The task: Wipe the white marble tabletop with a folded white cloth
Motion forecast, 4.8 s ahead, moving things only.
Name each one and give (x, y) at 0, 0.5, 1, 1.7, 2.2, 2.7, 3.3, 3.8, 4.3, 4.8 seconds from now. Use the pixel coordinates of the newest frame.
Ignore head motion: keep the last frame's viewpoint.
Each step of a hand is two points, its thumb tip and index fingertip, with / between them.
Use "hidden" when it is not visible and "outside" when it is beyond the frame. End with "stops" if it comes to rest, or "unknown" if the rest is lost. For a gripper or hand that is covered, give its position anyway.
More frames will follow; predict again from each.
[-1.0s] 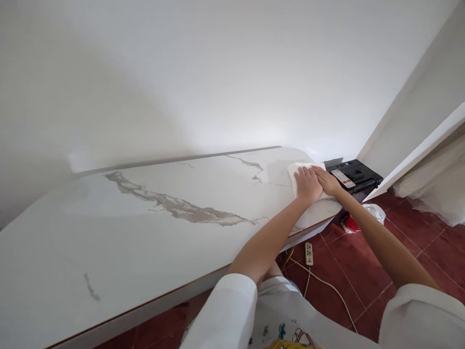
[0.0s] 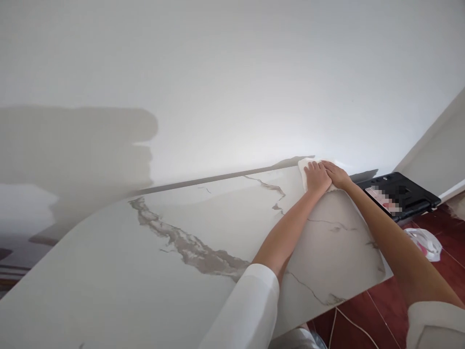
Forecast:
folded white cloth: (318, 174) (327, 182) (352, 213) (343, 233) (306, 202) (292, 180) (282, 172) (282, 180) (294, 209) (227, 280)
left hand: (324, 170)/(320, 165) (335, 180)/(330, 172) (363, 212)/(354, 196) (355, 237)/(347, 217) (312, 199)/(310, 191) (297, 177)/(296, 172) (286, 170)/(286, 165) (287, 179)/(287, 172) (297, 208)/(297, 198) (226, 279)/(233, 250)
right hand: (324, 168)/(318, 163) (334, 177)/(327, 171) (363, 207)/(349, 195) (353, 228)/(340, 212) (314, 194)/(307, 185) (299, 175)/(294, 169) (288, 168)/(283, 164) (289, 175)/(283, 170) (298, 203)/(294, 192) (232, 272)/(230, 246)

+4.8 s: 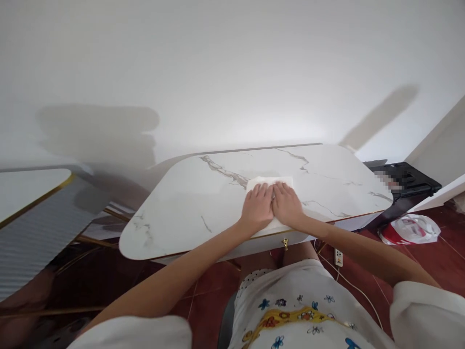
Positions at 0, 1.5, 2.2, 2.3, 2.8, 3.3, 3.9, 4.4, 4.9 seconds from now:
folded white cloth: (270, 203) (185, 165) (203, 165) (202, 168) (186, 188) (167, 216) (193, 219) (207, 184) (205, 168)
left hand: (271, 200)/(273, 187) (183, 164)/(187, 158) (198, 164)/(206, 157) (197, 167)/(205, 160) (181, 188)/(190, 176) (161, 216)/(174, 199) (190, 217)/(195, 201) (202, 184)/(206, 173) (200, 168)/(204, 159)
right hand: (274, 197)/(271, 185) (184, 161)/(184, 159) (203, 162)/(205, 156) (202, 165)/(204, 159) (184, 185)/(188, 175) (165, 211)/(172, 196) (194, 213)/(193, 200) (207, 179)/(205, 172) (206, 163)/(203, 159)

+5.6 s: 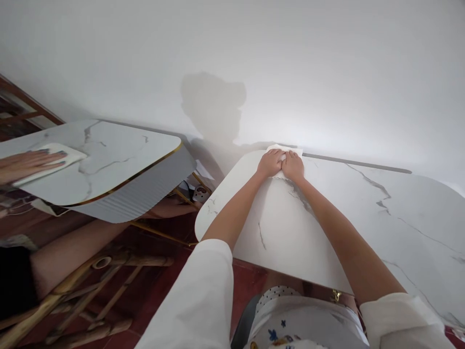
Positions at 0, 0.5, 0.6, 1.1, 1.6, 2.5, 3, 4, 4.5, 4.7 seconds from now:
folded white cloth: (283, 161) (275, 178) (272, 184) (258, 210) (260, 228) (283, 179) (281, 162) (297, 173) (292, 190) (284, 206)
left hand: (280, 161)/(286, 153) (273, 177)/(280, 168) (270, 182)/(278, 173) (255, 207)/(264, 193) (258, 224)/(267, 208) (281, 177)/(285, 168) (282, 163)/(285, 155) (295, 172)/(301, 164) (290, 190)/(297, 180) (282, 205)/(290, 192)
right hand: (286, 159)/(285, 154) (279, 176)/(280, 167) (276, 181)/(278, 171) (259, 207)/(264, 192) (263, 225)/(266, 207) (287, 175)/(286, 166) (287, 160)/(284, 154) (301, 171)/(302, 163) (296, 189)/(297, 178) (289, 204)/(291, 190)

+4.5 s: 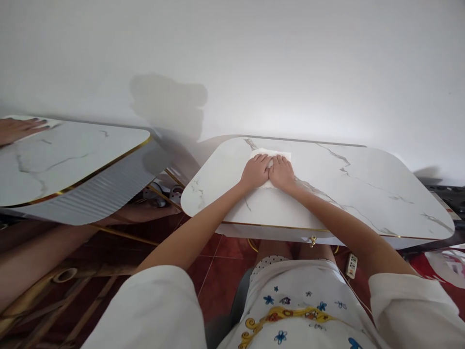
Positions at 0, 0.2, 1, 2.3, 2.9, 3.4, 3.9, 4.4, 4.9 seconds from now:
folded white cloth: (270, 168) (264, 180) (273, 197) (276, 146) (288, 148) (289, 160) (285, 173) (286, 196) (300, 185)
left hand: (268, 167)/(274, 159) (261, 179)/(268, 168) (277, 196)/(279, 184) (278, 145)/(281, 140) (288, 147)/(292, 141) (287, 159)/(291, 151) (284, 171)/(288, 162) (286, 194)/(288, 181) (303, 184)/(304, 174)
right hand: (273, 166)/(274, 157) (267, 178)/(269, 167) (280, 194)/(276, 181) (281, 143)/(278, 139) (292, 145)/(290, 140) (292, 157)/(291, 151) (289, 168)/(288, 161) (292, 192)/(289, 179) (306, 182)/(303, 172)

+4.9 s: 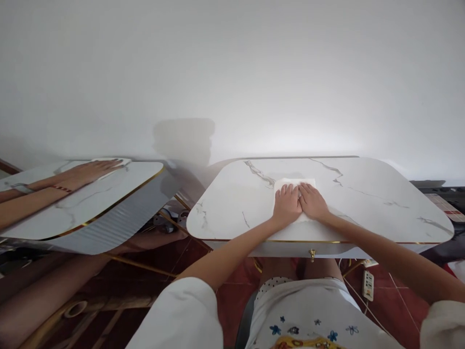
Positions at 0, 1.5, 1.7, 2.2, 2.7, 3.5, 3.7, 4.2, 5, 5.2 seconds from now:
folded white cloth: (296, 199) (297, 165) (300, 167) (302, 182) (298, 205) (313, 201) (310, 189) (302, 170) (310, 163) (311, 164)
left hand: (298, 198)/(299, 188) (300, 163)/(300, 158) (303, 165)/(304, 161) (305, 180)/(306, 173) (300, 204)/(300, 193) (317, 199)/(316, 190) (314, 186)/(314, 179) (305, 168)/(305, 163) (313, 160)/(313, 157) (315, 162)/(315, 158)
right hand: (301, 196)/(298, 186) (302, 162)/(300, 157) (306, 164)/(303, 160) (307, 178)/(305, 172) (303, 202)/(301, 192) (319, 197)/(315, 188) (316, 184)/(312, 177) (307, 167)/(304, 163) (315, 160)/(311, 156) (316, 160)/(313, 157)

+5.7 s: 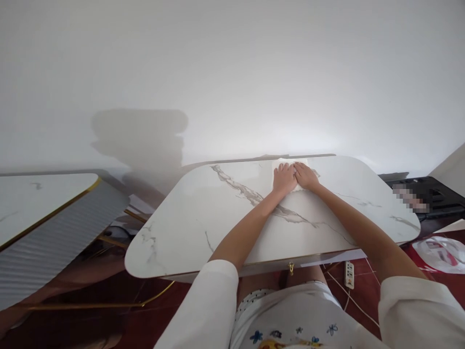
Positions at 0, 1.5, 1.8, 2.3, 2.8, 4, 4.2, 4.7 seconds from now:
folded white cloth: (291, 174) (305, 212) (297, 192) (287, 173) (293, 166) (304, 193) (305, 203) (317, 216)
left hand: (294, 172)/(295, 166) (310, 212)/(307, 197) (302, 190)/(300, 181) (292, 170)/(291, 166) (297, 163)/(297, 160) (309, 192)/(308, 182) (310, 201)/(309, 191) (324, 213)/(320, 198)
right hand: (296, 170)/(293, 165) (312, 207)/(306, 195) (304, 188)/(299, 180) (293, 168)/(289, 163) (299, 161)/(295, 157) (311, 189)/(306, 180) (312, 199)/(307, 188) (324, 208)/(317, 196)

